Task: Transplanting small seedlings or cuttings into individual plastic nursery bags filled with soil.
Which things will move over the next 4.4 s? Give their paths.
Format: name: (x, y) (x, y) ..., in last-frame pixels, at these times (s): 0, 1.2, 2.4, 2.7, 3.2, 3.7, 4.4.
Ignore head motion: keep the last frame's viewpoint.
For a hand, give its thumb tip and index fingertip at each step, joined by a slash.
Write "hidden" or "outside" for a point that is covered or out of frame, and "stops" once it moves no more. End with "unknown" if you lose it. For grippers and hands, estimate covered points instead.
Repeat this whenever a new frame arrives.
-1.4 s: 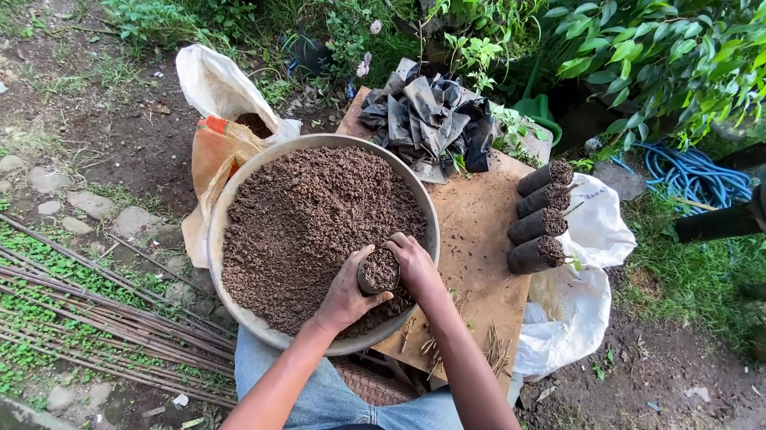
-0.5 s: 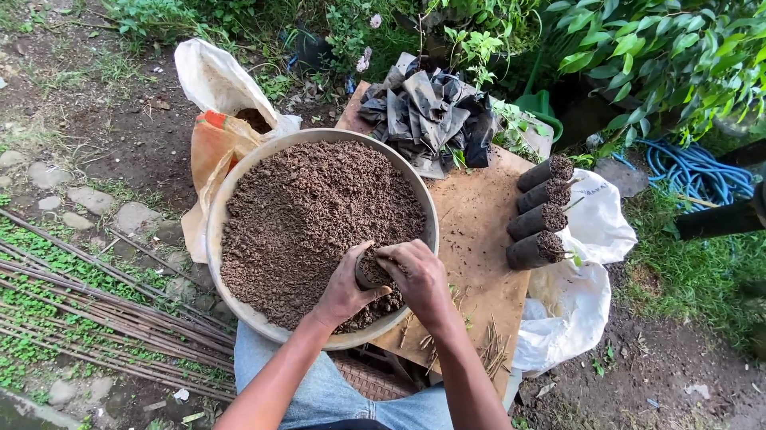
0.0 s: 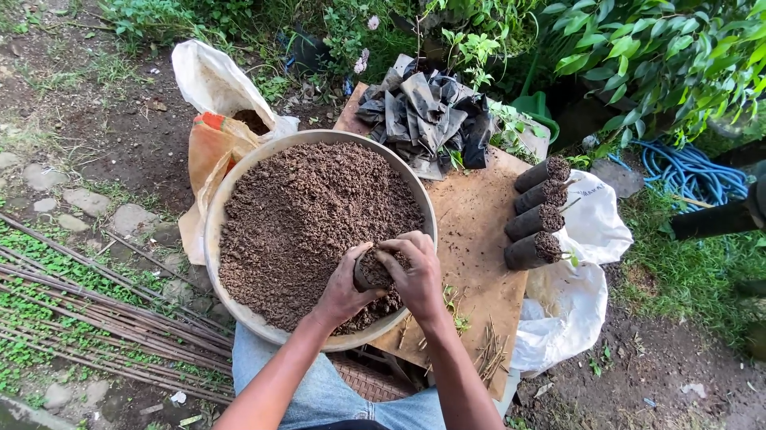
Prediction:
right hand: (383, 254)/(383, 249) (368, 291)/(369, 263) (446, 217)/(448, 211) (473, 265)/(475, 261) (448, 298)/(450, 297) (452, 301)/(459, 305) (459, 268)/(463, 268)

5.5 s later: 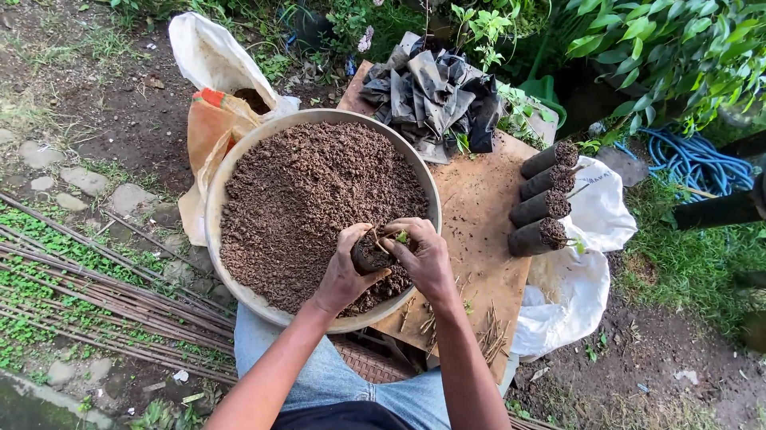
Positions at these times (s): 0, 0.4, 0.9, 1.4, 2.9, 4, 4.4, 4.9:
right hand: (385, 241)/(386, 232) (385, 256)/(390, 237) (372, 248)/(378, 239) (376, 253)/(405, 233) (425, 245)/(408, 235) (398, 250)/(396, 240) (393, 253)/(386, 241) (387, 246)/(387, 240)

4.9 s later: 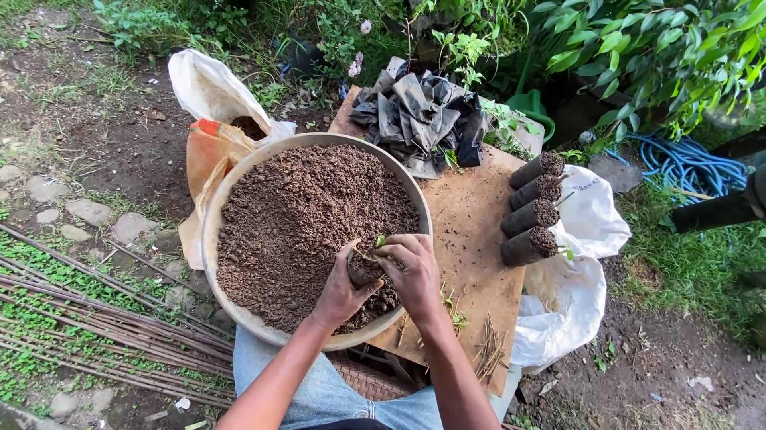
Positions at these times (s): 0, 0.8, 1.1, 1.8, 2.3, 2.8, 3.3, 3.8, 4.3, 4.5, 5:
left hand: (387, 283)/(357, 241) (372, 262)/(364, 239) (369, 265)/(365, 239) (362, 253)/(366, 238) (351, 249)/(366, 235) (356, 252)/(365, 236) (369, 250)/(370, 243) (365, 245)/(366, 241) (377, 293)/(360, 245) (391, 290)/(364, 244) (391, 288)/(364, 246)
right hand: (379, 258)/(379, 252) (383, 246)/(379, 227) (380, 248)/(375, 229) (383, 247)/(381, 230) (390, 245)/(376, 233) (374, 238)/(365, 229) (377, 239)/(367, 227) (375, 243)/(363, 234) (415, 225)/(371, 224) (367, 210)/(364, 197) (371, 227)/(371, 213)

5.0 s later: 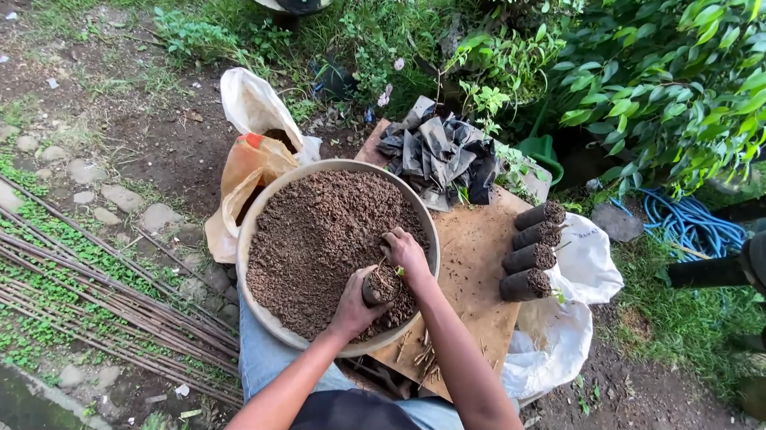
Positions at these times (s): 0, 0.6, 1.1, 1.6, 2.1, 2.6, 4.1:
right hand: (382, 249)/(383, 236) (404, 286)/(400, 274) (399, 285)/(397, 265) (398, 267)/(384, 255) (402, 292)/(387, 269) (398, 307)/(388, 274) (399, 270)/(394, 269)

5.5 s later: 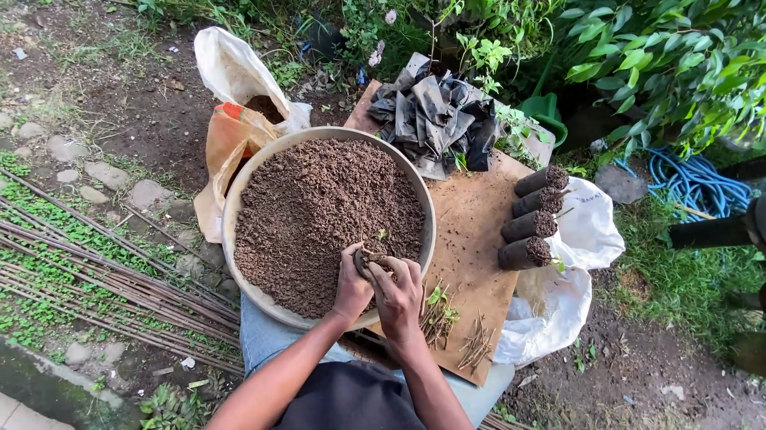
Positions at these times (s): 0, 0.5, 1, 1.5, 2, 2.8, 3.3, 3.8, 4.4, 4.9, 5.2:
left hand: (376, 269)/(360, 245) (368, 284)/(367, 239) (360, 256)/(371, 238) (367, 267)/(367, 241) (374, 284)/(363, 242) (391, 282)/(367, 239) stops
right hand: (368, 271)/(371, 267) (384, 263)/(394, 262) (375, 262)/(394, 235) (384, 267)/(390, 239) (396, 261)/(391, 236) (383, 230)/(382, 212) (398, 261)/(395, 263) (397, 284)/(394, 285) (404, 258)/(398, 253) (393, 268)/(386, 260) (391, 265)/(391, 261)

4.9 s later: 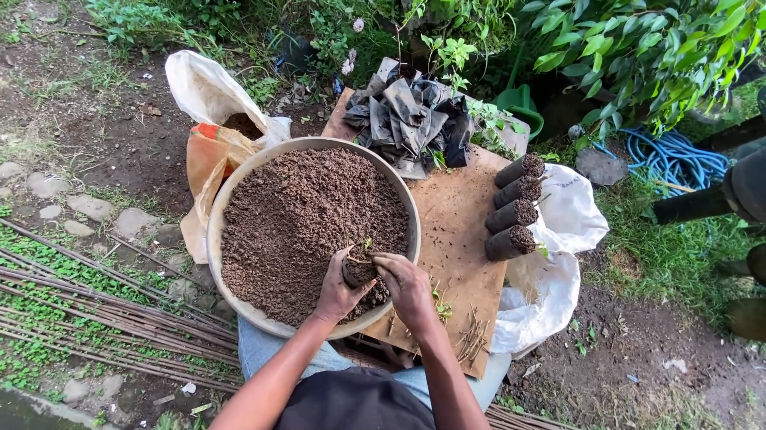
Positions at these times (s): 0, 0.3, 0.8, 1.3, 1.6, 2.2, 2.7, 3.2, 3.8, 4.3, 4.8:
left hand: (379, 281)/(353, 247) (379, 282)/(352, 248) (374, 278)/(354, 245) (366, 273)/(352, 247) (367, 269)/(352, 246) (368, 270)/(355, 246) (376, 274)/(356, 245) (382, 279)/(355, 246) stops
right hand: (380, 270)/(372, 262) (378, 267)/(378, 262) (375, 249)/(371, 238) (375, 254)/(368, 243) (371, 250)/(364, 244) (370, 251)/(362, 245) (380, 246)/(363, 244) (386, 268)/(387, 265) (391, 276)/(388, 283) (389, 272)/(391, 260) (376, 280)/(380, 263)

